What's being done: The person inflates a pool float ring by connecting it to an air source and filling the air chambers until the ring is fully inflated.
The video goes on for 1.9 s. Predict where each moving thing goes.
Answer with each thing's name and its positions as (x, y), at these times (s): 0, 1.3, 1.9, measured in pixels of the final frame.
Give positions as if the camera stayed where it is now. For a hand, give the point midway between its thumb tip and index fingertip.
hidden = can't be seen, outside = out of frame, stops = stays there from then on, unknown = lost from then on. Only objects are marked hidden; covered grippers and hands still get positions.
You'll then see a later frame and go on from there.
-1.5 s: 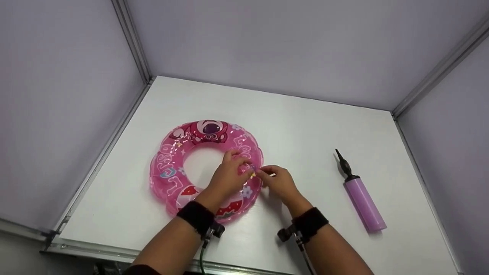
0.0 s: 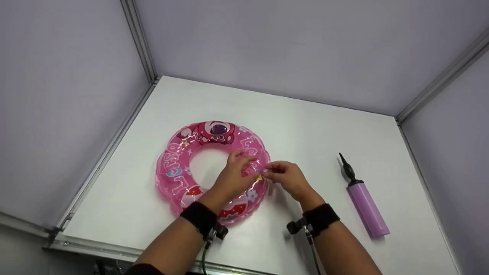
left hand: (259, 164) (253, 159) (250, 159)

